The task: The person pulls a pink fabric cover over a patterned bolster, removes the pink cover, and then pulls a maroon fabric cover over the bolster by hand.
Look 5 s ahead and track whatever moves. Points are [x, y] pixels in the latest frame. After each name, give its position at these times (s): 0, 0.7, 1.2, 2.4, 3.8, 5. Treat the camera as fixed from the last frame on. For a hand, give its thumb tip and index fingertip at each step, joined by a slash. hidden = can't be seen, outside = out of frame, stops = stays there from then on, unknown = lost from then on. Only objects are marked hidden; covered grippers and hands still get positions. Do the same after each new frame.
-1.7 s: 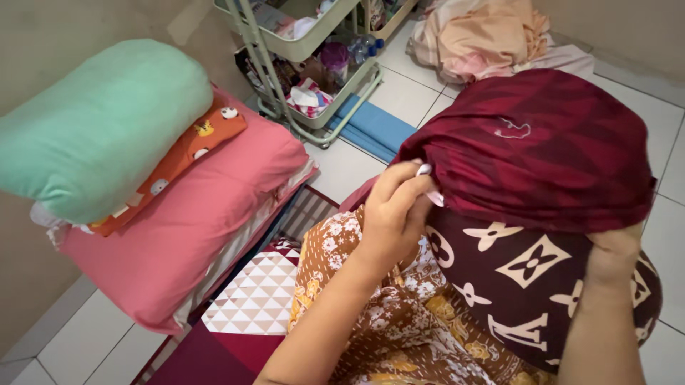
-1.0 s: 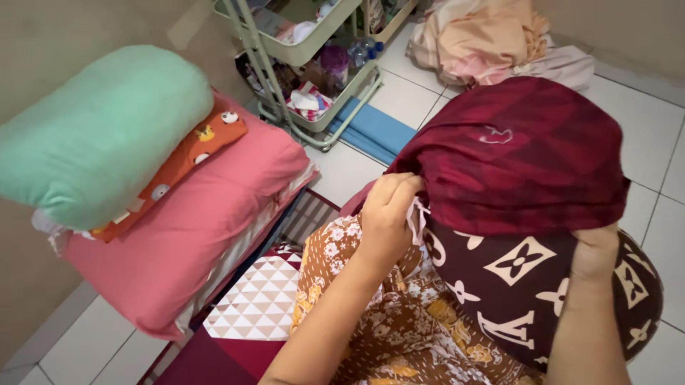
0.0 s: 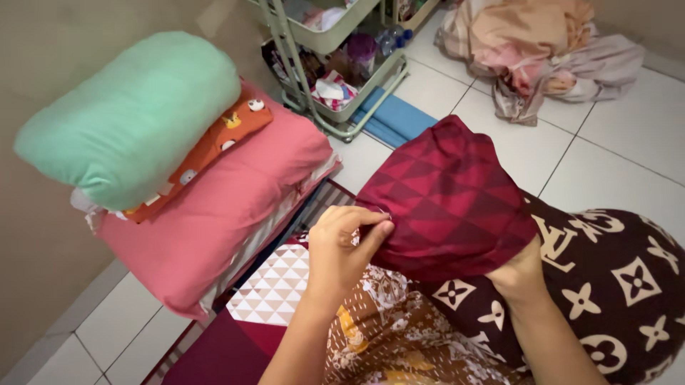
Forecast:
maroon triangle-patterned fabric cover: [447, 203] [399, 233] [358, 213] [372, 213] [418, 190] [496, 178]
brown monogram-patterned bolster: [567, 283] [540, 276] [527, 282] [514, 293] [564, 290] [549, 301]
left hand: [390, 226]/[382, 218] [403, 150]/[395, 154] [457, 226]/[434, 188] [339, 136]/[347, 121] [521, 240]/[513, 238] [482, 276]/[486, 260]
right hand: [467, 256]/[475, 211] [401, 293]/[402, 257] [507, 199]/[497, 170] [499, 257]/[525, 273] [444, 193]/[448, 172] [496, 173]/[501, 154]

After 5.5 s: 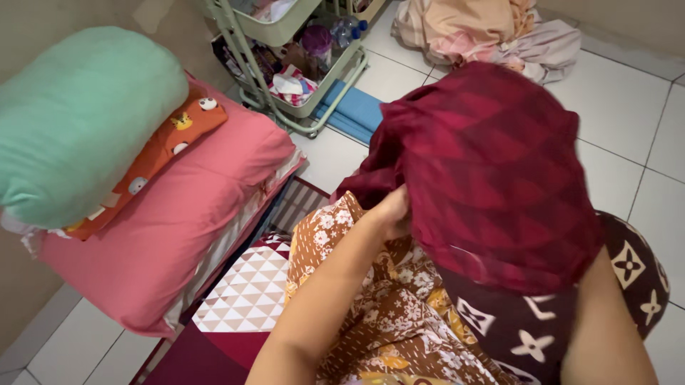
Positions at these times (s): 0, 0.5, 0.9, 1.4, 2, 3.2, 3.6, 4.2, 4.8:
maroon triangle-patterned fabric cover: [492, 176] [518, 184] [516, 158] [491, 169] [429, 168] [438, 256] [407, 248] [405, 212] [378, 209]
brown monogram-patterned bolster: [530, 310] [538, 320] [527, 290] [527, 295] [550, 274] [555, 291] [532, 295] stops
left hand: [422, 178]/[443, 188] [460, 249]/[466, 249] [452, 236]/[448, 203] [462, 237]/[465, 217] [493, 205]/[489, 203] [483, 191]/[459, 191] [464, 185]/[419, 187] [454, 137]/[421, 144] [416, 117]/[381, 136]
right hand: [505, 181]/[509, 157] [535, 199]/[540, 173] [515, 171]/[518, 149] [493, 168]/[495, 146] [436, 172]/[436, 149] [472, 281]/[463, 257] [603, 239]/[623, 205] [557, 229]/[588, 236] [469, 230]/[494, 151]

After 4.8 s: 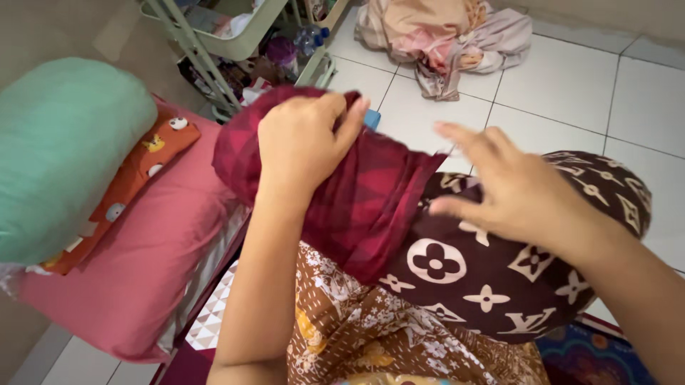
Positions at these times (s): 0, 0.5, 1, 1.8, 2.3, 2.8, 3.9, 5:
maroon triangle-patterned fabric cover: [342, 198] [306, 193] [340, 183] [355, 205] [359, 212] [359, 210] [376, 189] [380, 202]
brown monogram-patterned bolster: [492, 257] [514, 234] [522, 234] [490, 253] [491, 240] [505, 235] [479, 258] [491, 262]
left hand: [365, 103]/[334, 126] [397, 172]/[376, 156] [438, 222]/[440, 219] [319, 158]/[312, 161] [302, 165]/[295, 168] [267, 170]/[266, 176] [323, 189]/[307, 163] [326, 216]/[323, 213]
right hand: [433, 206]/[448, 127] [401, 237]/[400, 156] [413, 188]/[427, 133] [439, 211]/[387, 187] [346, 166]/[347, 159] [363, 153]/[366, 151] [393, 116]/[393, 120] [398, 140]/[399, 129]

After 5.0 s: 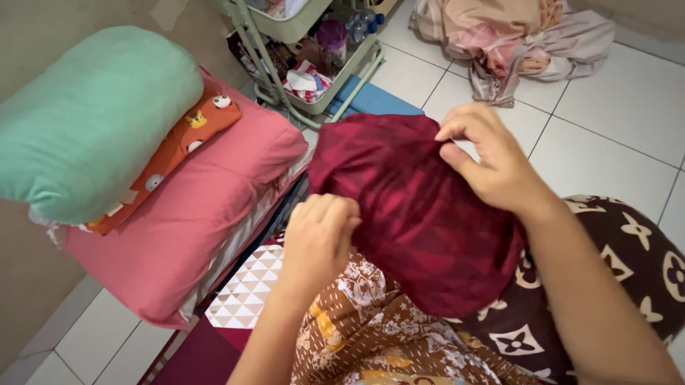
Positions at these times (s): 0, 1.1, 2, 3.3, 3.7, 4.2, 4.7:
maroon triangle-patterned fabric cover: [415, 212] [429, 196] [400, 208] [499, 262] [400, 252] [389, 218] [420, 217]
brown monogram-patterned bolster: [535, 294] [585, 243] [542, 207] [522, 158] [505, 162] [477, 138] [483, 152]
left hand: [356, 219]/[353, 216] [356, 167]/[341, 155] [309, 176]/[285, 197] [467, 262]/[416, 256] [383, 234]/[360, 219] [309, 273]/[297, 248] [414, 282]/[389, 111]
right hand: [443, 148]/[446, 136] [542, 226]/[537, 225] [563, 213]/[554, 218] outside [467, 165]/[468, 171] [477, 137]/[474, 143] [463, 144]/[470, 156]

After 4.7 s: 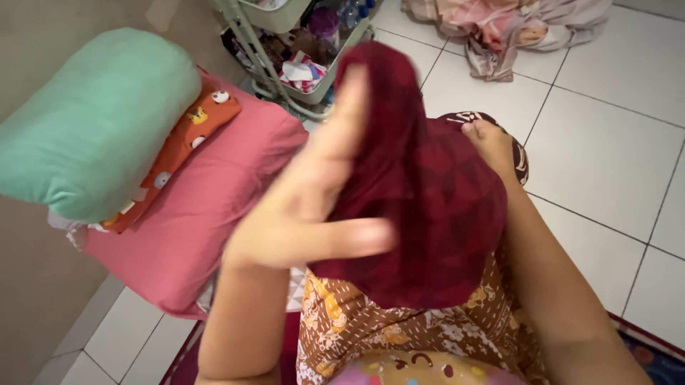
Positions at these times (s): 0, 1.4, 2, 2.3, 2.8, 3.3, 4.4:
maroon triangle-patterned fabric cover: [417, 198] [374, 170] [421, 185] [382, 182] [363, 172] [422, 166] [417, 169]
left hand: [388, 246]/[364, 83] [387, 209]/[392, 193] [368, 180]/[362, 206] [365, 158]/[353, 156] [299, 236]/[303, 218] [366, 91]/[357, 48] [408, 216]/[403, 209]
right hand: [466, 126]/[473, 138] [503, 155]/[490, 155] [561, 89]/[568, 83] [428, 210]/[409, 146] [457, 184]/[444, 125] [438, 204]/[431, 137] [529, 167]/[525, 165]

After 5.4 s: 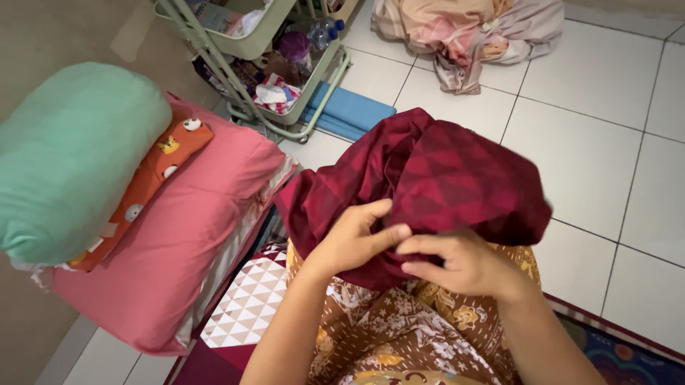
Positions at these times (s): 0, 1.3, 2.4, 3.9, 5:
maroon triangle-patterned fabric cover: [417, 187] [414, 205] [418, 213] [413, 213] [430, 210]
brown monogram-patterned bolster: [455, 142] [455, 142] [449, 151] [445, 152] [444, 153]
left hand: [409, 241]/[409, 220] [377, 225]/[380, 176] [402, 234]/[367, 173] [380, 241]/[420, 221] [383, 267]/[375, 241]
right hand: [416, 269]/[403, 255] [441, 210]/[448, 174] [409, 263]/[393, 243] [433, 256]/[427, 218] [428, 238]/[402, 204]

